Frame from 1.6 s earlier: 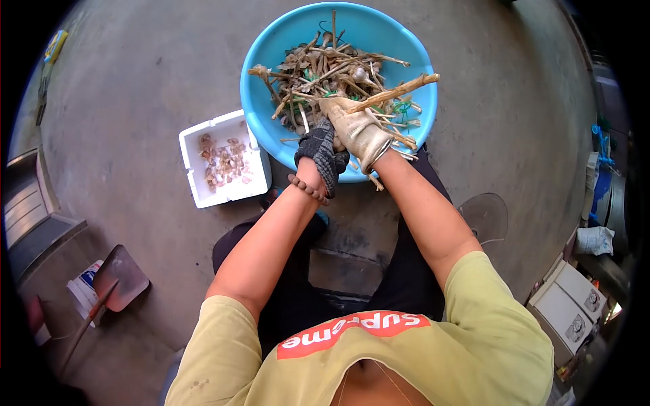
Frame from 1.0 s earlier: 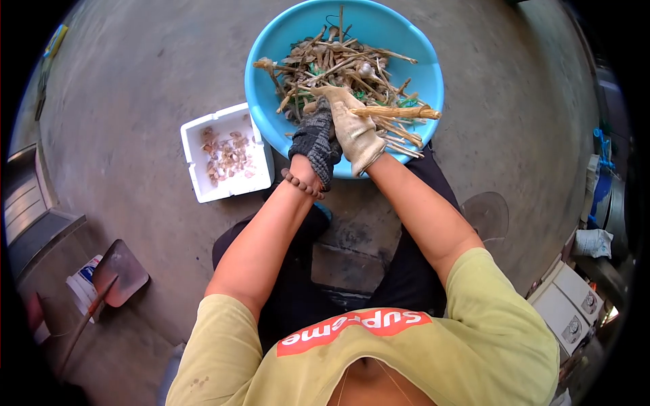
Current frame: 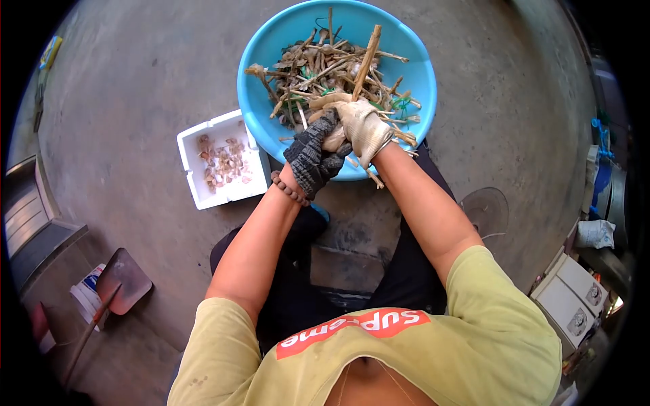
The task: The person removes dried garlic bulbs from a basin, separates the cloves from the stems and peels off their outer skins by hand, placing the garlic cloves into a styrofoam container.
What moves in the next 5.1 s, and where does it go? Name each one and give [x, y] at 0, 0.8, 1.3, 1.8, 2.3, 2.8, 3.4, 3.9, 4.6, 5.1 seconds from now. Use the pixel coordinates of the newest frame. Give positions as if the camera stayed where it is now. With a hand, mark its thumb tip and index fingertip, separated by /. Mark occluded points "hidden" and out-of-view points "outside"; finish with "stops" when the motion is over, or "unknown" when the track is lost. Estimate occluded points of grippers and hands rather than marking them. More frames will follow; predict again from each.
dried garlic bulb: [334, 135] [320, 131] [332, 142] [333, 137] [322, 129] [336, 131] [299, 114] [316, 113] [313, 127] [307, 133]
thick dried garlic stalk: [366, 61] [374, 74] [357, 78] [374, 73] [351, 61] [344, 55] hidden hidden hidden hidden
left hand: [335, 115]/[342, 116] [331, 150]/[336, 134] [354, 154]/[349, 157] [335, 142]/[337, 123] [324, 117]/[325, 108] [356, 154]/[359, 136] [291, 102]/[300, 93] [320, 122]/[315, 100] [322, 128]/[322, 114] [321, 128]/[323, 115]
right hand: [324, 106]/[314, 108] [322, 102]/[319, 107] [324, 126]/[320, 130] [318, 107]/[322, 115] [321, 92]/[309, 88] [343, 78]/[320, 85] [340, 82]/[360, 59] [313, 124]/[313, 99] [318, 133]/[319, 119] [312, 137]/[310, 124]

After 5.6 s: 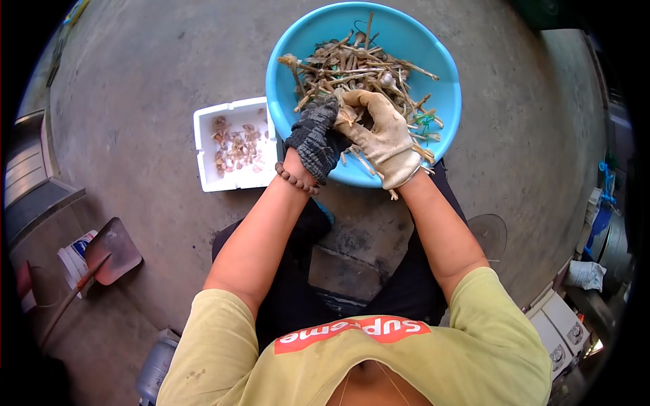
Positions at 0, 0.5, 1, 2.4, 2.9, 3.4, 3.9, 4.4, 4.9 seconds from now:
dried garlic bulb: [343, 115] [350, 122] [349, 125] [345, 122] [336, 115] [321, 97] [349, 106] [340, 106] [354, 111]
left hand: [342, 109]/[344, 100] [344, 130]/[350, 113] [351, 146]/[352, 122] [351, 146]/[350, 124] [340, 123]/[341, 106] [344, 121]/[341, 100] [347, 122]/[347, 106] [346, 124]/[345, 109] [357, 122]/[355, 112]
right hand: [344, 123]/[351, 103] [342, 131]/[350, 109] [338, 140]/[353, 127] [337, 133]/[343, 117] [344, 130]/[346, 110] [379, 92]/[377, 95] [348, 113]/[351, 113] [360, 103]/[357, 100] [355, 118]/[358, 114]

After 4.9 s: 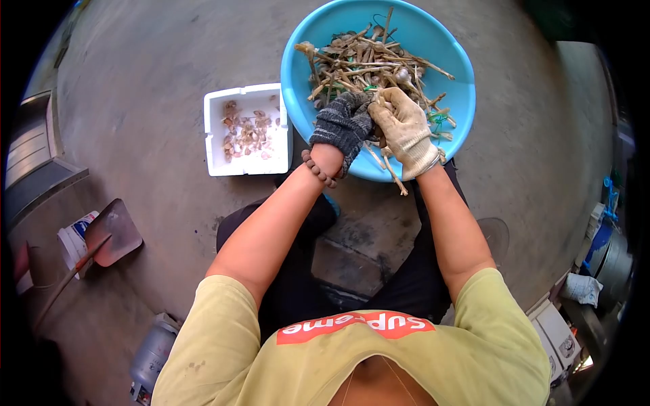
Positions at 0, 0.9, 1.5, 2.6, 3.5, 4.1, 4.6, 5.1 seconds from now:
left hand: [374, 113]/[373, 104] [374, 124]/[371, 113] [378, 132]/[382, 124] [367, 115]/[369, 100] [364, 117]/[358, 93] [364, 122]/[366, 108] [369, 135]/[376, 122] [374, 116]/[370, 106]
right hand: [373, 109]/[375, 105] [367, 114]/[374, 115] [370, 108]/[384, 116] [375, 103]/[373, 94] [375, 111]/[371, 100] [375, 106]/[375, 107] [386, 96]/[380, 102] [370, 107]/[367, 107]

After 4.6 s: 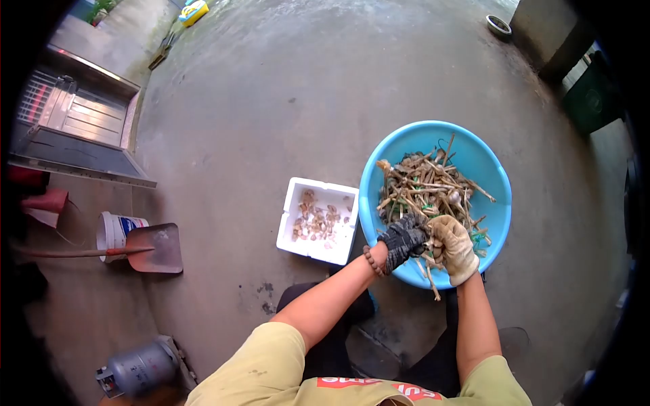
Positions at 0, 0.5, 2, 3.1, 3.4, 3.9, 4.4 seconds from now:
left hand: [421, 248]/[428, 239] [427, 234]/[426, 225] [406, 249]/[413, 232] [400, 266]/[405, 246] [404, 256]/[404, 242] stops
right hand: [439, 223]/[434, 226] [427, 229]/[424, 227] [442, 231]/[442, 228] [418, 201]/[415, 200] [455, 228]/[453, 224] [407, 267]/[423, 252] [440, 268]/[438, 255]

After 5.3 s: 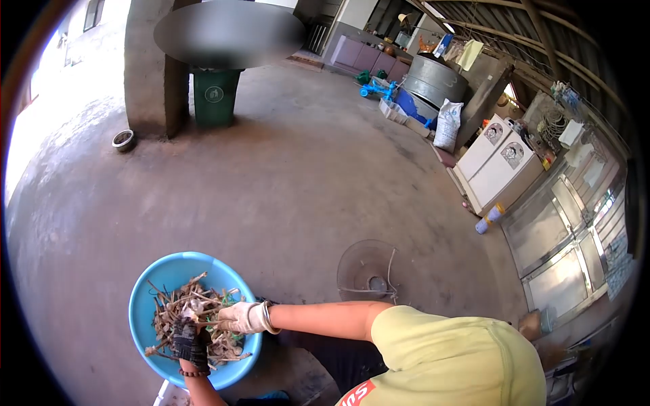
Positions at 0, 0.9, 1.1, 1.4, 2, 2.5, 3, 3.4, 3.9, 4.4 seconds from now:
dried garlic bulb: [189, 316] [201, 340] [178, 356] [207, 349] [201, 349] [198, 339] [186, 344] [186, 344] [187, 347] [191, 355]
thin dried garlic stalk: [214, 322] [223, 322] [193, 336] [191, 329] [187, 311] [187, 299] [176, 315] [151, 315] [181, 316] [184, 314]
left hand: [201, 330]/[198, 324] [203, 345]/[195, 340] [165, 350]/[176, 346] [203, 343]/[211, 338] [198, 339]/[200, 331] [211, 346]/[198, 331] [186, 343]/[190, 336] [183, 349]/[192, 347] [183, 343]/[185, 337] [179, 345]/[188, 336]
right hand: [220, 327]/[222, 325] [205, 348]/[214, 356] [196, 334]/[198, 346] [183, 333]/[177, 325] [180, 328]/[176, 339] [180, 320]/[180, 334] [177, 342]/[175, 340] [178, 332]/[178, 339] [188, 350]/[183, 333] [193, 353]/[189, 342]

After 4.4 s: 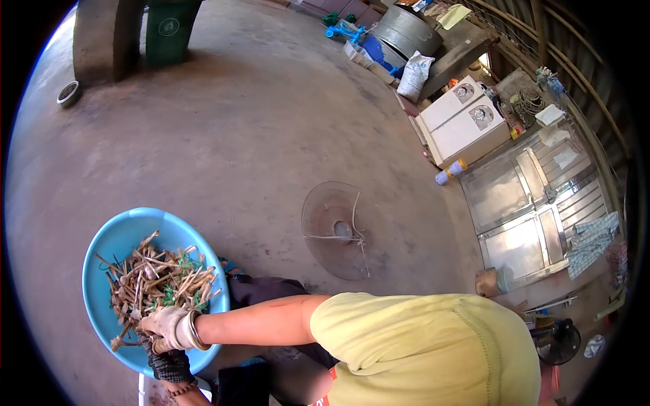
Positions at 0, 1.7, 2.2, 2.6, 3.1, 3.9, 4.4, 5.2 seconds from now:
dried garlic bulb: [159, 345] [150, 336] [153, 338] [153, 338] [152, 342] [155, 336] [152, 336] [160, 341]
left hand: [143, 334]/[150, 319] [153, 338]/[149, 329] [142, 333]/[150, 333] [156, 337]/[147, 332] [143, 334]/[143, 330] [160, 331]/[155, 327] [157, 331]/[156, 330] [171, 336]/[163, 333]
right hand: [161, 346]/[154, 332] [157, 346]/[151, 335] [151, 341]/[146, 331] [151, 341]/[147, 332] [153, 343]/[151, 334] [156, 342]/[154, 337] [147, 336]/[147, 331] [149, 339]/[152, 334]

